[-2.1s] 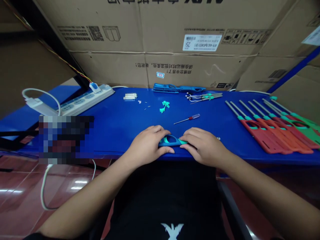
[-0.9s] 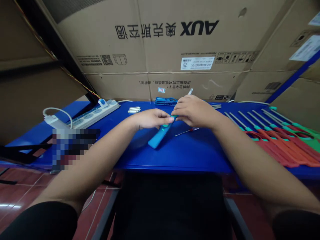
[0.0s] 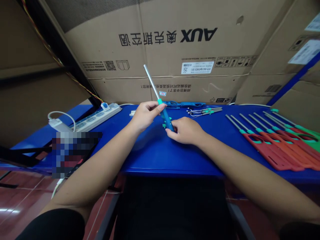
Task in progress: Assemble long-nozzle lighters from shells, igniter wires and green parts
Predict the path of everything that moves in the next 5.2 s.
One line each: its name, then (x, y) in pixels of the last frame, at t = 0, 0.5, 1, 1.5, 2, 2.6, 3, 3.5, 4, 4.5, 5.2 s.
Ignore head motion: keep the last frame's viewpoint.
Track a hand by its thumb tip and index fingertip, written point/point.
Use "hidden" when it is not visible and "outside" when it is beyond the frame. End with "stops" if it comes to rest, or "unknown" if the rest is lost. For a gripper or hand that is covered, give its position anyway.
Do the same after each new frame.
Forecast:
blue long-nozzle lighter: (163, 111) (163, 109) (165, 110) (171, 102) (164, 107) (147, 139) (154, 139) stops
tiny screw: hidden hidden hidden hidden hidden hidden hidden hidden hidden (169, 118) (178, 126)
left hand: (166, 103)/(166, 106) (160, 100)/(163, 100) (164, 103)/(168, 104) (77, 80)/(102, 81) (71, 92)/(111, 91) (148, 117)/(149, 117) (149, 120)/(149, 118) (158, 122)/(160, 123) (159, 133)/(159, 134) (172, 118)/(169, 121) (168, 145)/(170, 138)
right hand: (167, 130)/(176, 134) (165, 131)/(165, 110) (172, 128)/(166, 113) (177, 122)/(174, 106) (173, 127)/(168, 113) (155, 150)/(151, 137) (164, 132)/(162, 121) (171, 125)/(169, 126) (174, 127)/(173, 128) (170, 120)/(170, 120) (179, 125)/(178, 128)

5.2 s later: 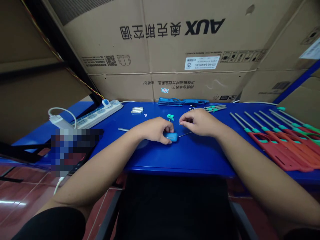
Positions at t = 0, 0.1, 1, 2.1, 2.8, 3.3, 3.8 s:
blue long-nozzle lighter: (158, 135) (156, 131) (151, 126) (153, 128) stops
left hand: (170, 143)/(172, 135) (171, 136)/(172, 131) (171, 129)/(171, 124) (175, 129)/(175, 123) (177, 130)/(178, 125) (177, 131)/(177, 127) (174, 130)/(177, 125)
right hand: (182, 123)/(180, 125) (181, 124)/(180, 126) (177, 125)/(178, 126) (176, 125)/(177, 120) (177, 123)/(178, 122) (176, 125)/(178, 123) (182, 126)/(175, 121)

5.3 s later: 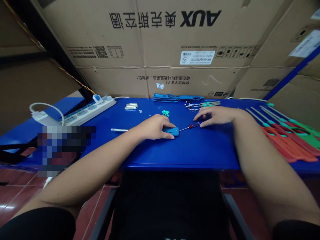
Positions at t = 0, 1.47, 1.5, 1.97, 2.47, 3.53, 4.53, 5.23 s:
small red-handled screwdriver: (190, 127) (181, 116) stops
left hand: (174, 139)/(177, 130) (175, 138)/(178, 131) (175, 138)/(178, 131) (175, 138)/(178, 132) (175, 138)/(178, 132) (175, 138)/(179, 129) (182, 127)/(183, 130) (180, 128)/(182, 130)
right hand: (201, 127)/(196, 123) (189, 109)/(184, 111) (189, 109)/(184, 111) (188, 110)/(182, 111) (188, 109)/(182, 111) (173, 111)/(190, 111) (178, 112)/(180, 107) (177, 109)/(189, 107)

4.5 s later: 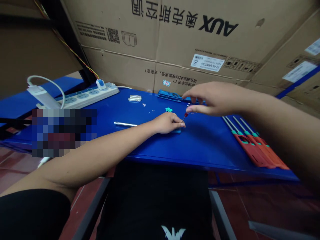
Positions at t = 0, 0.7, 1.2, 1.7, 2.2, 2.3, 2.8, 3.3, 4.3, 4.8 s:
right hand: (186, 110)/(186, 106) (185, 107)/(194, 108) (185, 107)/(192, 112) (181, 112)/(191, 116) (186, 114)/(191, 115) (182, 111)/(195, 114) (184, 108)/(194, 111) (192, 110)/(186, 110) (189, 114)/(189, 116) (183, 112)/(193, 113)

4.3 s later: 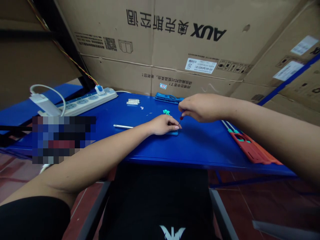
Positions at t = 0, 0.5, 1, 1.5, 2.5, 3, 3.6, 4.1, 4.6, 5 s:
blue long-nozzle lighter: (155, 131) (155, 130) (158, 130) (159, 132) (195, 105) (234, 131) (247, 140) (259, 130) stops
small red-handled screwdriver: (182, 117) (181, 118) (191, 109) (191, 114) (192, 125) stops
left hand: (178, 128)/(181, 129) (178, 128)/(179, 125) (176, 122)/(180, 119) (154, 138)/(154, 130) (117, 69)/(136, 77) (136, 77)/(148, 86) (149, 84)/(151, 94) (148, 73)/(152, 82) (150, 98)/(149, 103) (148, 88)/(148, 93)
right hand: (185, 115)/(185, 117) (179, 113)/(189, 114) (193, 104)/(200, 108) (176, 135)/(174, 124) (188, 124)/(190, 114) (224, 141)/(227, 132) (235, 141)/(237, 139) (202, 102)/(201, 101) (173, 101)/(173, 97) (175, 104)/(176, 102)

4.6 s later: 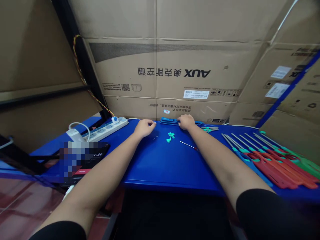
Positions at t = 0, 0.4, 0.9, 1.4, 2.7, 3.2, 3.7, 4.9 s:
blue lighter shell half: (173, 121) (173, 122) (179, 159) stops
metal nozzle with igniter wires: hidden hidden hidden (203, 133) (193, 152) (193, 161) (194, 165) (184, 148)
left hand: (156, 122)/(155, 127) (154, 115)/(154, 119) (164, 123)/(163, 127) (172, 146)/(173, 145) (177, 151)/(175, 159) (175, 157)/(172, 160) (174, 166)/(171, 165) (180, 146)/(177, 147)
right hand: (176, 123)/(177, 119) (179, 126)/(179, 124) (195, 141)/(192, 141) (204, 133)/(202, 134) (195, 155)/(194, 153) (196, 164)/(195, 162) (192, 163)/(193, 163) (181, 151)/(183, 152)

